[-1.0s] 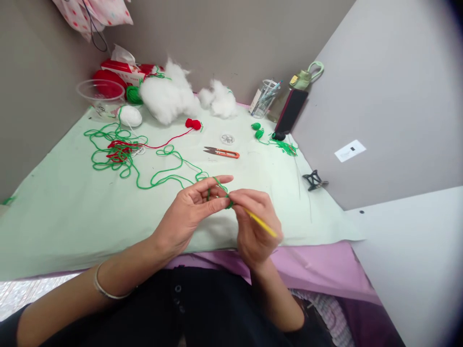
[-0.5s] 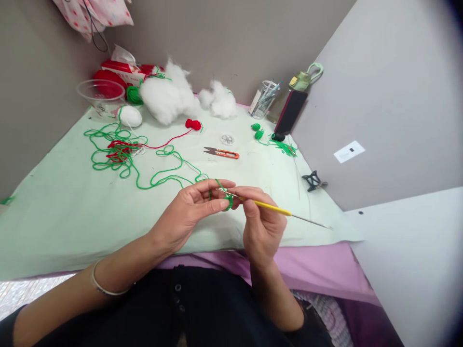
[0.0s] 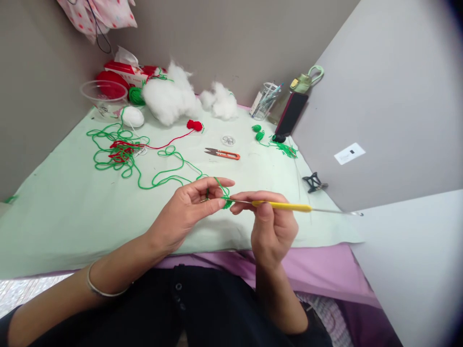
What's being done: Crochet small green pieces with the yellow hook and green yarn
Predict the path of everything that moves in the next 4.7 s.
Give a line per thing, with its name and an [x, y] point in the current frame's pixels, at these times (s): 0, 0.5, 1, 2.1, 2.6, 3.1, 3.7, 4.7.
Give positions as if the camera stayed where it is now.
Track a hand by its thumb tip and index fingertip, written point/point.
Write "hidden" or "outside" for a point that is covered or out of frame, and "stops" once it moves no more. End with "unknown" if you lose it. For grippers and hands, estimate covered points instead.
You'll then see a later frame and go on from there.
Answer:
yellow crochet hook: [281, 205] [280, 220] [242, 235] [278, 214] [263, 230] [249, 232] [272, 202] [276, 209]
right hand: [261, 202]/[248, 196] [252, 208]/[240, 198] [231, 209]/[225, 198] [256, 208]/[243, 199] [239, 212]/[233, 202] [231, 206]/[224, 197] [254, 197]/[243, 192] [258, 202]/[245, 197]

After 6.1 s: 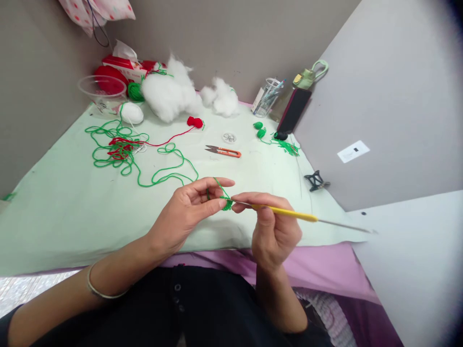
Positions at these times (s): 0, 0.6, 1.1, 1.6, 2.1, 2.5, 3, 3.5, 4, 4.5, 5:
yellow crochet hook: [284, 212] [277, 204] [276, 214] [280, 204] [273, 212] [279, 202] [273, 233] [285, 207] [274, 231] [267, 234] [281, 207]
right hand: [260, 205]/[247, 199] [260, 199]/[246, 195] [249, 203]/[241, 194] [263, 198]/[253, 194] [245, 202]/[240, 198] [260, 197]/[251, 195] [242, 214]/[235, 207] [263, 201]/[252, 198] [245, 215]/[237, 207] [236, 211]/[228, 204] [260, 200]/[251, 198]

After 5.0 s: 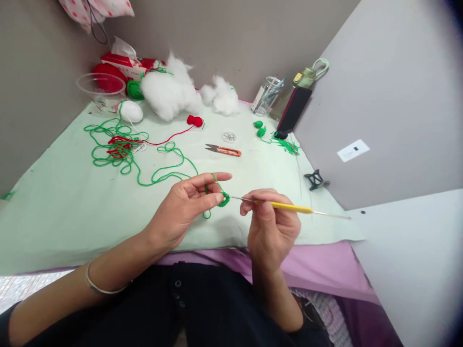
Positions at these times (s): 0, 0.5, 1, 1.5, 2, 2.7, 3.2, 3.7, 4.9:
yellow crochet hook: [282, 206] [280, 202] [271, 194] [252, 230] [281, 200] [266, 209] [274, 202] [263, 208] [288, 218]
small green crochet piece with yarn: [224, 200] [228, 202] [231, 207] [226, 203] [222, 192] [228, 200] stops
left hand: [228, 195]/[232, 177] [238, 201]/[240, 177] [239, 206]/[240, 182] [231, 190]/[233, 177] [229, 186]/[232, 175] [234, 199]/[234, 173] [232, 195]/[234, 178] [233, 193]/[234, 174] [230, 197]/[236, 178]
right hand: [260, 199]/[252, 197] [257, 196]/[250, 195] [258, 194]/[252, 193] [236, 203]/[229, 194] [257, 193]/[251, 189] [237, 199]/[234, 191] [256, 194]/[241, 193] [239, 198]/[232, 193] [259, 207]/[244, 203]

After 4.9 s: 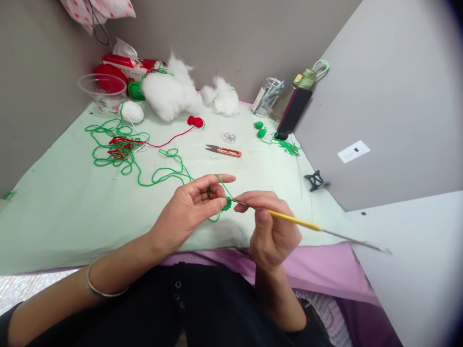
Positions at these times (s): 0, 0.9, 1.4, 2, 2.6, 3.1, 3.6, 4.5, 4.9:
yellow crochet hook: [288, 219] [278, 241] [273, 230] [272, 212] [271, 206] [279, 196] [269, 246] [245, 239] [280, 207]
right hand: [259, 208]/[244, 204] [248, 219]/[237, 210] [243, 214]/[232, 206] [247, 200]/[236, 196] [249, 197]/[238, 195] [263, 193]/[248, 195] [239, 221]/[231, 208] [234, 207]/[223, 198] [257, 198]/[245, 195]

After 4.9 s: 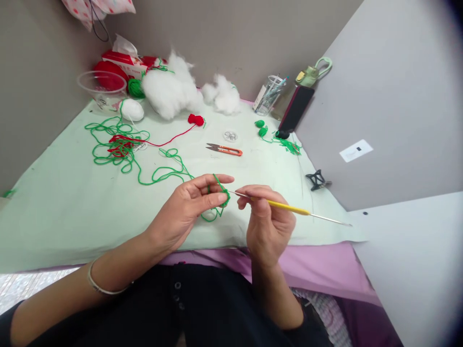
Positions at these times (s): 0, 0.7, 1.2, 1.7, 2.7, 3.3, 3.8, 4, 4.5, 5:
yellow crochet hook: [281, 206] [283, 200] [284, 199] [281, 205] [285, 204] [286, 206] [283, 208] [278, 210] [280, 204] [270, 236]
left hand: [233, 193]/[235, 180] [236, 201]/[240, 184] [237, 202]/[238, 183] [238, 200]/[239, 184] [234, 198]/[230, 198] [233, 197]/[229, 197] [237, 199]/[233, 194] [238, 199]/[233, 181] [237, 203]/[223, 164] [235, 207]/[223, 162]
right hand: [257, 197]/[245, 194] [268, 195]/[253, 198] [267, 195]/[252, 200] [261, 198]/[248, 196] [271, 198]/[257, 198] [270, 200]/[257, 200] [264, 200]/[251, 201] [253, 201]/[246, 198] [259, 198]/[251, 197] [237, 214]/[230, 204]

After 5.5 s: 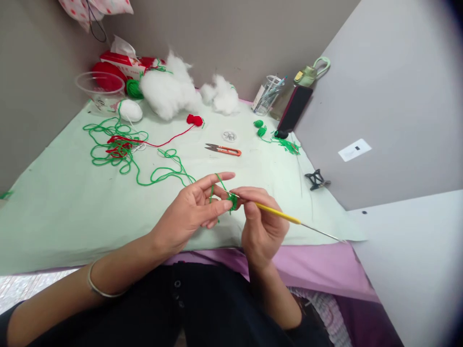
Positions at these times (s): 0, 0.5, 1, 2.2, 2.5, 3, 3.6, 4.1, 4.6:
yellow crochet hook: [275, 212] [279, 205] [283, 200] [278, 202] [276, 204] [290, 205] [283, 209] [278, 212] [285, 200]
left hand: [241, 204]/[237, 176] [234, 193]/[236, 178] [230, 197]/[234, 185] [232, 202]/[235, 179] [237, 202]/[239, 180] [234, 195]/[230, 192] [238, 199]/[233, 194] [237, 205]/[231, 171] [232, 200]/[233, 175]
right hand: [248, 199]/[239, 196] [257, 196]/[250, 194] [266, 195]/[256, 198] [258, 196]/[249, 195] [253, 198]/[244, 196] [270, 198]/[260, 197] [257, 200]/[248, 198] [251, 202]/[243, 198] [264, 198]/[251, 200]

